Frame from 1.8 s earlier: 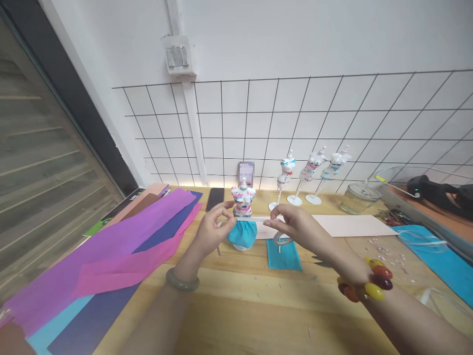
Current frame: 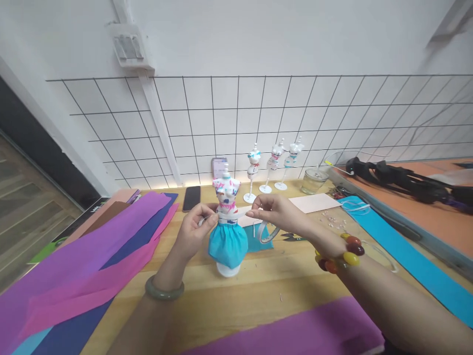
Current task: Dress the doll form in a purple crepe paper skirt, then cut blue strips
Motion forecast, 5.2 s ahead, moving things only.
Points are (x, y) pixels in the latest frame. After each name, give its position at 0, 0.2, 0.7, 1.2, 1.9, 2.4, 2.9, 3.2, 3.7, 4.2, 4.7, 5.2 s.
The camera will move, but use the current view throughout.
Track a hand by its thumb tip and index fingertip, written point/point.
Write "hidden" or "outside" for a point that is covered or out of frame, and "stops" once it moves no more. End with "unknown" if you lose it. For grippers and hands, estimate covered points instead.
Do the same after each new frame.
doll form with blue skirt: (228, 223) (233, 230) (246, 249) (254, 269) (261, 249) (266, 229) (254, 237) (246, 236) (243, 231) (247, 237) (251, 247) (252, 258)
roll of white tape: (268, 231) (277, 238) (291, 254) (293, 273) (290, 264) (289, 246) (277, 258) (280, 264) (292, 261) (299, 263) (300, 266) (299, 284)
left hand: (217, 216)/(214, 219) (220, 218)/(217, 222) (233, 230)/(228, 234) (242, 241)/(237, 243) (244, 234)/(238, 239) (255, 275)/(262, 272) (257, 244)/(251, 218) (249, 235)/(241, 211) (247, 231)/(234, 208) (255, 238)/(241, 214) (253, 243)/(246, 217) (248, 254)/(248, 224)
right hand: (248, 213)/(256, 216) (254, 220)/(263, 222) (264, 237)/(272, 236) (271, 260)/(270, 251) (261, 248)/(267, 238) (265, 224)/(273, 216) (253, 231)/(260, 222) (248, 235)/(248, 220) (261, 229)/(270, 233) (267, 231)/(274, 239) (269, 240)/(272, 242) (267, 253)/(258, 244)

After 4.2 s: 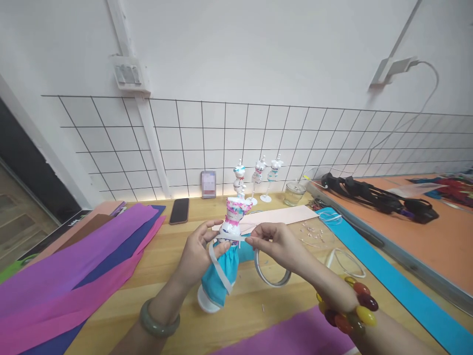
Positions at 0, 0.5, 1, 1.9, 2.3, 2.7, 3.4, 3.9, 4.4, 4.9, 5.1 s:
doll form with blue skirt: (228, 245) (231, 253) (231, 264) (233, 239) (229, 240) (227, 242) (228, 241) (225, 238) (218, 241) (221, 237) (224, 239)
roll of white tape: (273, 266) (271, 268) (270, 284) (261, 269) (260, 272) (254, 269) (251, 263) (242, 269) (248, 265) stops
left hand: (234, 245)/(224, 223) (232, 249)/(228, 226) (227, 260)/(230, 233) (238, 252)/(229, 231) (234, 250)/(226, 231) (230, 245)/(225, 230) (233, 240)/(226, 228) (232, 242)/(223, 230) (228, 243)/(220, 233) (227, 241)/(221, 231) (229, 241)/(223, 230)
right hand: (246, 238)/(252, 246) (245, 246)/(250, 248) (243, 257)/(238, 251) (237, 234)/(234, 239) (242, 243)/(238, 254) (242, 247)/(235, 246) (241, 237)/(250, 251) (246, 243)/(246, 252) (234, 240)/(238, 254) (240, 243)/(247, 257) (243, 242)/(249, 254)

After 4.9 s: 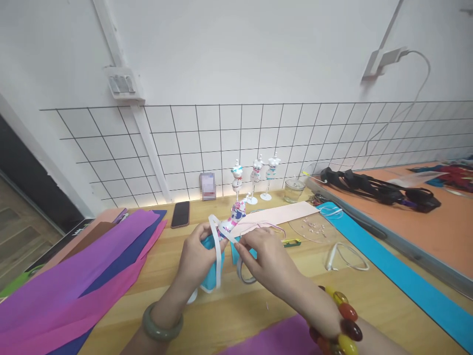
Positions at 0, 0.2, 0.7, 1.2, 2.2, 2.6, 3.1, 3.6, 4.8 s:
doll form with blue skirt: (220, 239) (223, 240) (228, 244) (230, 245) (240, 256) (248, 241) (245, 247) (239, 247) (225, 242)
roll of white tape: (248, 266) (249, 265) (247, 265) (259, 274) (269, 279) (273, 264) (271, 272) (266, 279) (239, 293)
left hand: (226, 242)/(220, 232) (228, 242)/(222, 232) (234, 247)/(225, 234) (237, 248)/(228, 235) (211, 223)/(218, 227) (200, 245)/(205, 270) (224, 274)/(241, 270) (237, 251)/(240, 234) (221, 245)/(232, 234)
right hand: (239, 243)/(247, 257) (242, 242)/(248, 254) (238, 237)/(246, 249) (238, 243)/(244, 237) (247, 247)/(248, 253) (255, 235)/(259, 242) (255, 241)/(255, 244) (246, 248)/(245, 248) (232, 258)/(233, 267)

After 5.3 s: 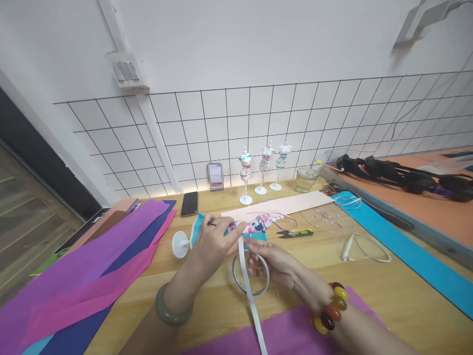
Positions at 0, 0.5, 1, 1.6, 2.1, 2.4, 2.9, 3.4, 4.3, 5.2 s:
doll form with blue skirt: (236, 230) (232, 231) (229, 226) (227, 226) (228, 226) (228, 224) (222, 226) (221, 228) (218, 226) (205, 216)
roll of white tape: (251, 272) (239, 264) (239, 261) (235, 259) (242, 258) (240, 258) (229, 258) (227, 263) (223, 261) (220, 261)
yellow and black thread snips: (296, 234) (296, 234) (296, 234) (296, 234) (296, 234) (297, 232) (290, 245) (248, 241) (233, 239) (230, 237)
left hand: (235, 235)/(245, 226) (231, 235)/(242, 225) (228, 231)/(240, 222) (225, 229)/(237, 220) (223, 229)/(238, 219) (223, 228)/(238, 220) (222, 229)/(232, 219) (221, 232)/(234, 220) (217, 231)/(229, 220) (203, 219)/(214, 207)
right hand: (247, 244)/(241, 243) (248, 248)/(244, 242) (238, 244)/(237, 257) (236, 251)/(234, 259) (335, 240)/(324, 235) (309, 237)/(293, 231) (306, 247)/(289, 247) (256, 236)/(268, 249) (241, 237)/(253, 252) (241, 237)/(243, 244)

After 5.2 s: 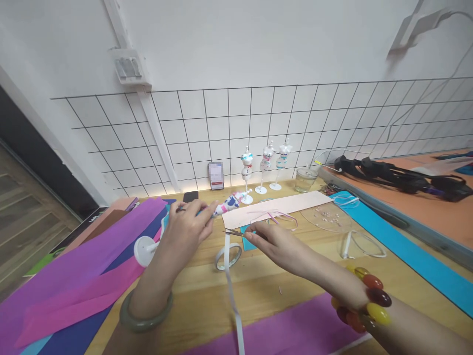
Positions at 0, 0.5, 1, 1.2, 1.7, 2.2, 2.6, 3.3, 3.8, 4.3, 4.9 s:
doll form with blue skirt: (211, 213) (185, 200) (180, 200) (183, 201) (187, 208) (197, 207) (217, 211) (241, 212) stops
roll of white tape: (228, 256) (225, 255) (209, 220) stops
yellow and black thread snips: (239, 233) (227, 238) (215, 211) (213, 212) (223, 219) stops
purple crepe paper strip with white edge: (296, 328) (296, 328) (296, 328) (296, 328) (296, 328) (259, 348) (331, 306) (344, 296) (317, 279) (286, 242) (288, 245)
left hand: (208, 216)/(219, 204) (187, 205)/(192, 189) (184, 202)/(188, 184) (186, 203)/(189, 185) (192, 206)/(186, 177) (201, 207)/(187, 177) (216, 203)/(211, 186) (240, 204)/(236, 194) (241, 207)/(239, 197) stops
right hand: (247, 234)/(248, 242) (230, 248)/(232, 247) (218, 219)/(221, 215) (216, 218)/(218, 215) (245, 296)/(241, 293) (275, 324)/(271, 336) (339, 278)/(325, 278) outside (268, 255)/(275, 271) (255, 219)/(260, 230) (255, 219)/(247, 203)

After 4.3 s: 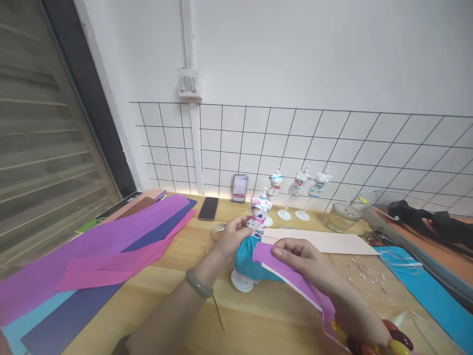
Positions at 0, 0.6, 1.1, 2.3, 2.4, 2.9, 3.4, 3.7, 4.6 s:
doll form with blue skirt: (253, 236) (256, 238) (257, 237) (258, 242) (256, 239) (268, 278) (267, 272) (270, 264) (261, 242)
purple crepe paper strip with white edge: (303, 286) (308, 289) (318, 294) (316, 299) (321, 304) (357, 310) (344, 308) (344, 315) (325, 311)
left hand: (256, 230)/(257, 220) (259, 229)/(257, 219) (261, 229)/(261, 220) (263, 233)/(263, 221) (259, 231)/(258, 216) (267, 264)/(283, 239) (269, 258)/(278, 233) (279, 275)/(281, 234) (268, 241)/(261, 223)
right hand: (273, 250)/(275, 263) (272, 249)/(266, 227) (276, 252)/(270, 257) (274, 249)/(278, 254) (278, 252)/(279, 257) (307, 247)/(275, 232) (293, 236)/(283, 236) (295, 229)/(287, 235) (286, 247)/(276, 228)

